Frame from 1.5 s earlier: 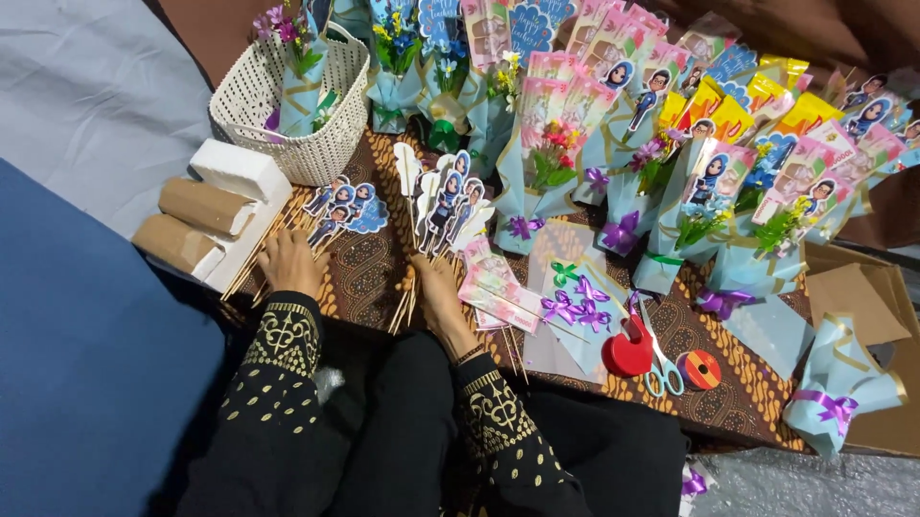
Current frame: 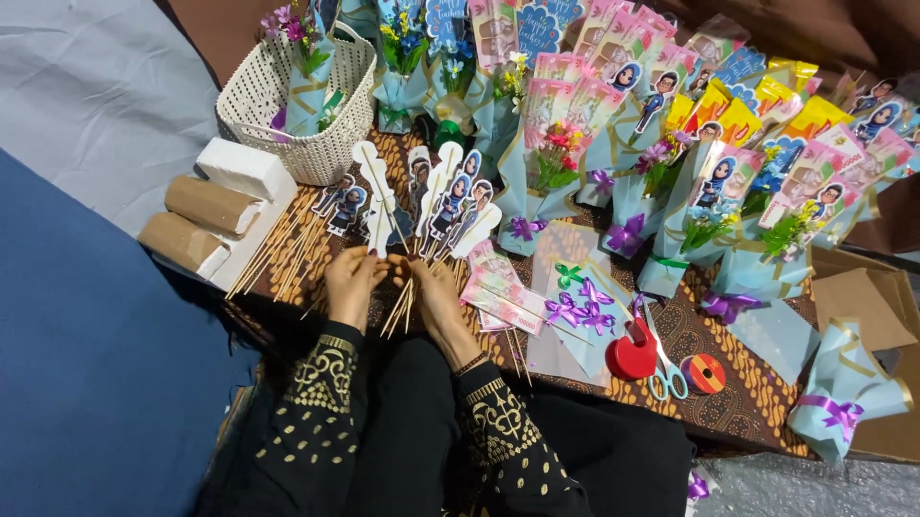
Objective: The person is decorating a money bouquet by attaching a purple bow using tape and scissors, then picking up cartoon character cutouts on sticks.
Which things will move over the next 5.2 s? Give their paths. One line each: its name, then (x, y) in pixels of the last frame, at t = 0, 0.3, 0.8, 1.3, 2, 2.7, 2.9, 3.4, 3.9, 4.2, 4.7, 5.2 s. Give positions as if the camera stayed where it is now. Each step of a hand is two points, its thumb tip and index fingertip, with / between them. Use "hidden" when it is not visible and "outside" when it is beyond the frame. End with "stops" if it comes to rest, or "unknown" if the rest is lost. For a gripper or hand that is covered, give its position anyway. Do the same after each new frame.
cartoon man cutout on a stick: (375, 177) (365, 188) (380, 179) (371, 173) (313, 223) (341, 174) (345, 171) (344, 172) (343, 172) (340, 173) (340, 162) (323, 179)
blue cloud cutout on a stick: (392, 225) (392, 225) (392, 225) (367, 208) (411, 199) (430, 185) (432, 184) (430, 185) (426, 183) (420, 183) (421, 188) (423, 191)
cartoon hijab woman cutout on a stick: (346, 210) (346, 210) (346, 210) (346, 210) (346, 210) (346, 210) (346, 210) (346, 210) (346, 210) (346, 206) (376, 171) hidden
cartoon character cutout on a stick: (332, 197) (332, 197) (332, 197) (332, 197) (332, 197) (332, 197) (332, 197) (317, 196) (331, 198) (333, 204) (366, 177) hidden
left hand: (372, 253)/(368, 250) (386, 249)/(388, 252) (330, 272)/(331, 269) (327, 268)/(326, 263) (390, 288)/(392, 282) (295, 240)/(293, 234) (297, 242)/(293, 239) (273, 237)/(272, 234) (302, 249)/(296, 251) (298, 252)/(299, 255) (351, 262)/(350, 258) (401, 284)/(397, 299)
right hand: (410, 256)/(406, 258) (408, 273)/(403, 272) (419, 269)/(419, 267) (413, 267)/(414, 267) (396, 279)/(400, 284) (414, 263)/(408, 268) (415, 264)/(410, 268) (412, 263)/(403, 270) (413, 263)/(405, 270) (412, 264)/(404, 270) (410, 263)/(405, 256) (417, 278)/(413, 275)

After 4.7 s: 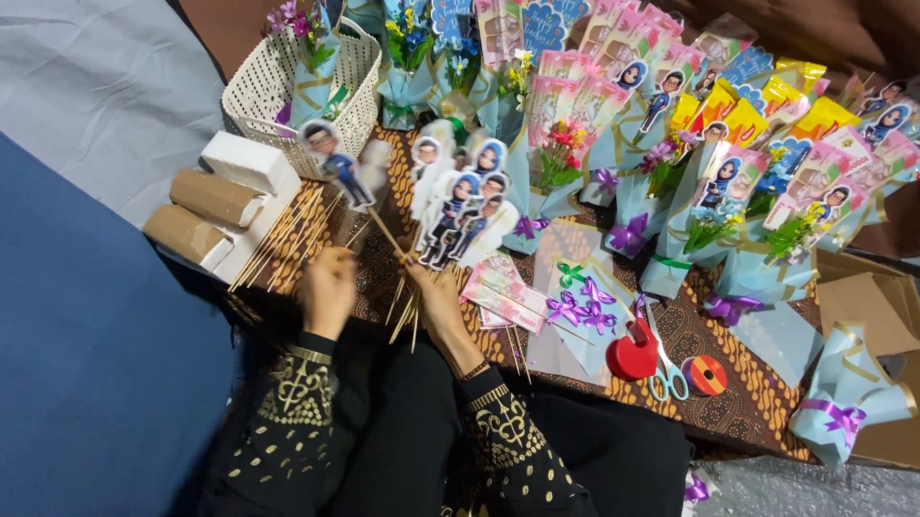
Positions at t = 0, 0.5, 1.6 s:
bunch of cartoon cutouts on sticks: (463, 208) (454, 214) (495, 193)
cartoon man cutout on a stick: (338, 164) (322, 181) (373, 154)
blue cloud cutout on a stick: (414, 188) (411, 190) (458, 166)
left hand: (350, 263)/(349, 259) (399, 285)/(395, 300) (415, 237)/(417, 226)
right hand: (409, 264)/(403, 257) (416, 279)/(412, 276) (458, 262)/(457, 265)

